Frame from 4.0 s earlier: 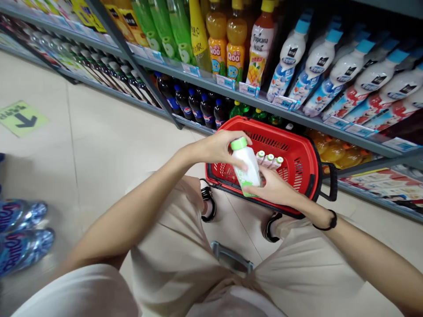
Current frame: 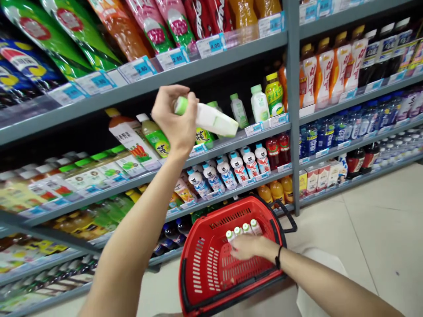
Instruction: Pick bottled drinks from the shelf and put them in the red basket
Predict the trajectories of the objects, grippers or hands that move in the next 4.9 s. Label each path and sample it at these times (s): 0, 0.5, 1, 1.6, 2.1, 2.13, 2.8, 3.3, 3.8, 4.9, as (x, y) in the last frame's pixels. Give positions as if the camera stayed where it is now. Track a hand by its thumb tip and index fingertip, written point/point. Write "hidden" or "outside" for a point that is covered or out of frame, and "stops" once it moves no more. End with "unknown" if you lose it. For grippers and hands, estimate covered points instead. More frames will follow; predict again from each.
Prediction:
white bottle with green cap: (208, 118) (209, 245) (195, 249) (197, 253) (198, 252) (198, 252) (197, 254) (201, 251) stops
left hand: (196, 97)/(191, 96) (198, 218)/(198, 218) (189, 256)/(187, 223) (193, 259)/(188, 234) (196, 257)/(190, 234) (196, 257)/(190, 234) (195, 258)/(188, 236) (200, 261)/(192, 234) (198, 257)/(194, 234) (199, 255)/(194, 239)

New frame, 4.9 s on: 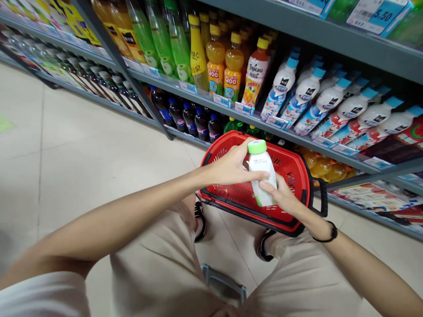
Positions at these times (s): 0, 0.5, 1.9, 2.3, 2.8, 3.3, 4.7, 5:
white bottle with green cap: (262, 173) (262, 174) (260, 167) (262, 166) (269, 165) (269, 164) (266, 163) (265, 163)
left hand: (268, 176)/(261, 153) (267, 180)/(260, 154) (267, 168)/(256, 146) (263, 149)/(256, 146) (266, 154)/(256, 147) (267, 152)/(261, 146) (260, 151)/(258, 144) (263, 152)/(259, 144)
right hand: (256, 182)/(256, 175) (257, 183)/(256, 176) (253, 181)/(257, 172) (262, 175)/(258, 177) (277, 163)/(256, 173) stops

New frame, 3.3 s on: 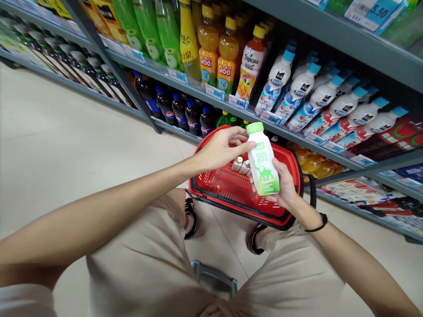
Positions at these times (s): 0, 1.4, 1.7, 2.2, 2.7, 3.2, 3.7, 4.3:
white bottle with green cap: (262, 159) (260, 159) (259, 159) (253, 157) (250, 159) (249, 153) (251, 160) (249, 163)
left hand: (261, 146)/(255, 141) (254, 146)/(252, 139) (257, 147)/(253, 139) (256, 155)/(250, 140) (254, 161)/(249, 144) (252, 158)/(249, 136) (255, 169)/(252, 145) (254, 167)/(254, 144)
right hand: (271, 156)/(249, 168) (269, 156)/(247, 165) (268, 156)/(248, 165) (253, 170)/(251, 165) (247, 174)/(251, 164) (245, 172)/(248, 161) (241, 180)/(248, 166) (241, 180)/(243, 169)

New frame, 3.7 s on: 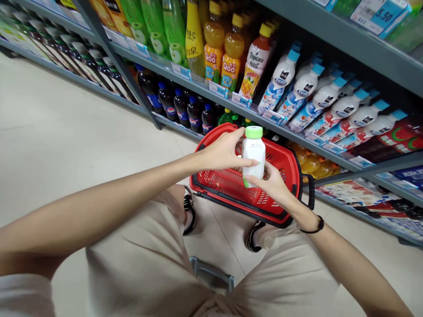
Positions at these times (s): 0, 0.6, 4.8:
white bottle with green cap: (253, 157) (252, 160) (270, 174)
left hand: (257, 165)/(254, 143) (256, 163)/(257, 142) outside

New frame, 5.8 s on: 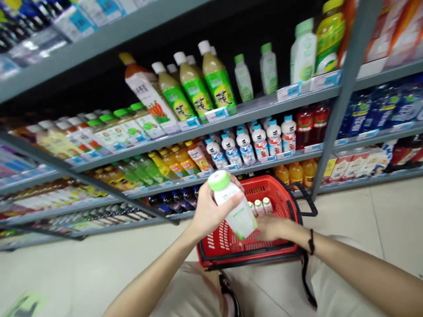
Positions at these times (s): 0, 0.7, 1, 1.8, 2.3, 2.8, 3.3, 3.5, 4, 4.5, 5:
white bottle with green cap: (233, 206) (211, 225) (207, 229) (211, 227) stops
left hand: (249, 195)/(238, 188) (206, 206)/(210, 207) (201, 210)/(205, 215) (193, 209)/(205, 206) (196, 201)/(207, 201) (196, 198)/(207, 201) (197, 197)/(205, 199) (197, 197)/(207, 198) (198, 198)/(206, 200) (198, 198)/(206, 200) (199, 200)/(206, 203)

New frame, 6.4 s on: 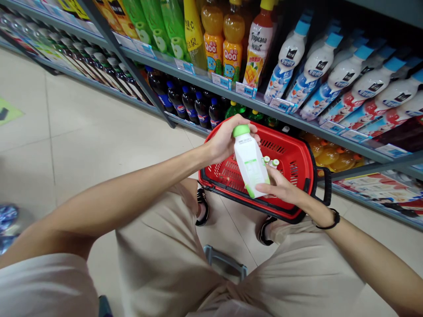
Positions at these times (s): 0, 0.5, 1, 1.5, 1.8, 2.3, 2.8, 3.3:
white bottle with green cap: (251, 162) (250, 162) (251, 162) (251, 163) (251, 163) (244, 157) (248, 149) (246, 155)
left hand: (250, 119)/(254, 131) (251, 120)/(254, 132) (251, 121)/(255, 133) (251, 121)/(256, 133) (250, 121)/(255, 133) (241, 114)/(247, 128) (254, 129)/(253, 130) (255, 123)/(253, 128)
right hand: (252, 188)/(245, 166) (251, 188)/(246, 167) (252, 189)/(247, 169) (252, 190)/(247, 169) (251, 189)/(245, 166) (242, 185)/(246, 166) (239, 173)/(252, 163) (241, 180)/(247, 174)

